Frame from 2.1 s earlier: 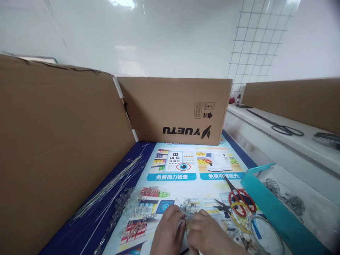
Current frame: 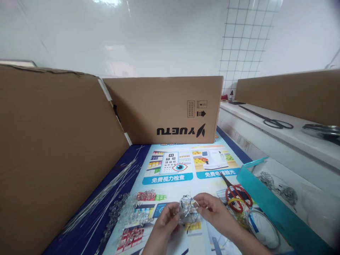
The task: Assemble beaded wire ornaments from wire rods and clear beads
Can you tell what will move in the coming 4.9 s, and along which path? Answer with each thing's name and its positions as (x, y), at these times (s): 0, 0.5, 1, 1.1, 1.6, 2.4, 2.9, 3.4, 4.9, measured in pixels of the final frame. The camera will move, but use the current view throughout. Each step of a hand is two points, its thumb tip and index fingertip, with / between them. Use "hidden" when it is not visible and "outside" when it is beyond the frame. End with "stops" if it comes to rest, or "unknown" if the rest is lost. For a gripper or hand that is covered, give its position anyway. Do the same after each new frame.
beaded wire ornament: (188, 211) (191, 217) (191, 216) (188, 215) (184, 219) (184, 218) (186, 219) (186, 229) (195, 230)
left hand: (181, 213)/(179, 206) (181, 222)/(179, 220) (185, 229)/(183, 218) (184, 229)/(182, 213) (183, 228)/(173, 223) (178, 224)/(173, 214) (175, 227)/(170, 220) (178, 232)/(172, 224) (188, 252)/(179, 240)
right hand: (200, 211)/(195, 202) (202, 210)/(194, 204) (196, 200)/(193, 196) (195, 200)/(192, 193) (195, 222)/(184, 199) (204, 220)/(188, 215) (200, 221)/(190, 216) (201, 250)/(193, 232) (213, 223)/(197, 218)

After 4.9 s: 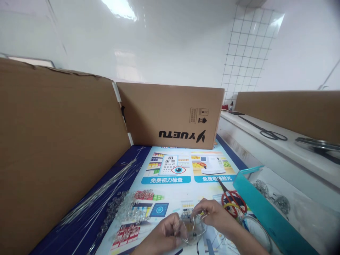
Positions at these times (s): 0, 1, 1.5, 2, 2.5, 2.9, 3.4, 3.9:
left hand: (184, 243)/(176, 233) outside/(177, 243) (184, 239)/(178, 231) (182, 233)/(179, 209) (182, 235)/(182, 205) (185, 234)/(181, 208) (185, 237)/(181, 210) (186, 238)/(183, 211)
right hand: (208, 221)/(193, 216) (203, 218)/(197, 215) (201, 216)/(198, 214) (203, 218)/(198, 217) (205, 219)/(200, 219) (203, 218)/(199, 215) (202, 222)/(199, 210) (209, 231)/(197, 209)

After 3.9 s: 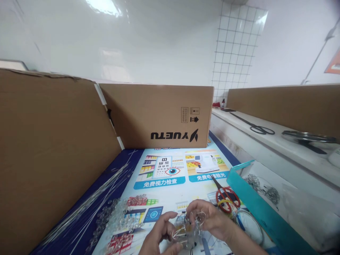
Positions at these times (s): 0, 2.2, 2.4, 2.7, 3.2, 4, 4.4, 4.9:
beaded wire ornament: (188, 229) (187, 234) (184, 230) (182, 225) (184, 223) (185, 227) (181, 230) (181, 229)
left hand: (179, 242)/(175, 214) (172, 246)/(174, 219) (172, 241)/(172, 215) (171, 236)/(173, 212) (167, 250)/(171, 208) (173, 240)/(174, 222) outside/(179, 229) (173, 249)/(167, 240)
right hand: (201, 232)/(190, 211) (205, 236)/(198, 224) (203, 231)/(197, 218) (196, 221)/(194, 213) (196, 220)/(194, 212) (195, 227)/(194, 216) (192, 228)/(190, 217) (194, 222)/(192, 213)

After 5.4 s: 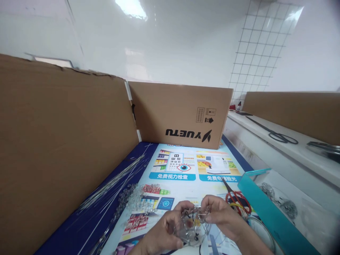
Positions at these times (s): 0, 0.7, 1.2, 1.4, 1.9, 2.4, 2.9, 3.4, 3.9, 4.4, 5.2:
beaded wire ornament: (192, 226) (193, 223) (193, 221) (193, 219) (193, 219) (193, 218) (195, 219) (189, 216) (190, 215) (189, 215) (194, 217)
left hand: (182, 249)/(180, 236) (184, 239)/(186, 205) (179, 233)/(183, 209) (182, 229)/(182, 209) (186, 229)/(187, 209) (189, 234)/(189, 212) (189, 237)/(186, 227) (179, 206)/(181, 215) (178, 203)/(177, 215) (179, 203)/(177, 215) (180, 221)/(178, 217)
right hand: (206, 220)/(204, 210) (207, 218)/(206, 209) (207, 217)/(204, 210) (205, 216)/(204, 209) (203, 216)/(202, 210) (203, 214)/(203, 208) (204, 211)/(203, 206) (201, 210)/(199, 206) (201, 203)/(199, 210) stops

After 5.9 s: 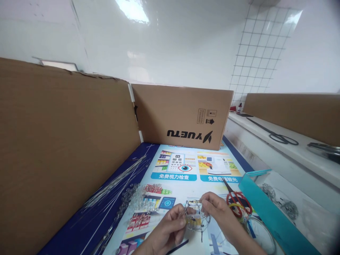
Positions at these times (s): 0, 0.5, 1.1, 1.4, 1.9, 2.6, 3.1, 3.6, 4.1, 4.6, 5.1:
beaded wire ornament: (197, 215) (192, 212) (196, 210) (199, 205) (200, 206) (201, 207) (201, 214) (199, 213) (200, 213) (199, 214) (197, 212)
left hand: (184, 219)/(182, 219) (179, 200)/(180, 214) (188, 196)/(187, 208) (190, 193)/(189, 205) (191, 199)/(186, 209) (189, 199)/(187, 210) (191, 200)/(189, 211) (191, 198)/(187, 209) (193, 198)/(188, 210) (192, 196)/(186, 208) (189, 194)/(183, 207)
right hand: (205, 199)/(204, 206) (201, 201)/(198, 206) (204, 204)/(202, 207) (212, 195)/(207, 200) (211, 197)/(207, 204) (212, 196)/(207, 197) (212, 194)/(207, 204) (211, 194)/(207, 201) (212, 193)/(208, 200) (212, 194)/(205, 204) (213, 203)/(207, 202)

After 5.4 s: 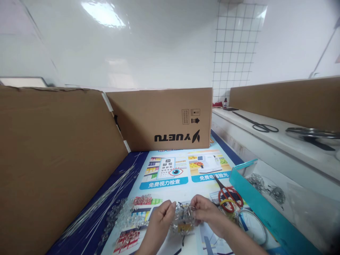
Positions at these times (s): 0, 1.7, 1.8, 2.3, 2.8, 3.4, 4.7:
beaded wire ornament: (183, 218) (181, 221) (181, 221) (183, 219) (183, 230) (180, 233) (179, 220)
left hand: (175, 203)/(168, 216) (173, 200)/(167, 215) (174, 201)/(167, 216) (174, 203)/(164, 215) (179, 207)/(170, 219) (180, 210)/(169, 220) (174, 202)/(164, 215)
right hand: (194, 215)/(193, 209) (193, 221)/(185, 215) (193, 222)/(185, 217) (198, 211)/(192, 205) (191, 223)/(185, 224) (187, 231)/(191, 240) (190, 225)/(188, 212)

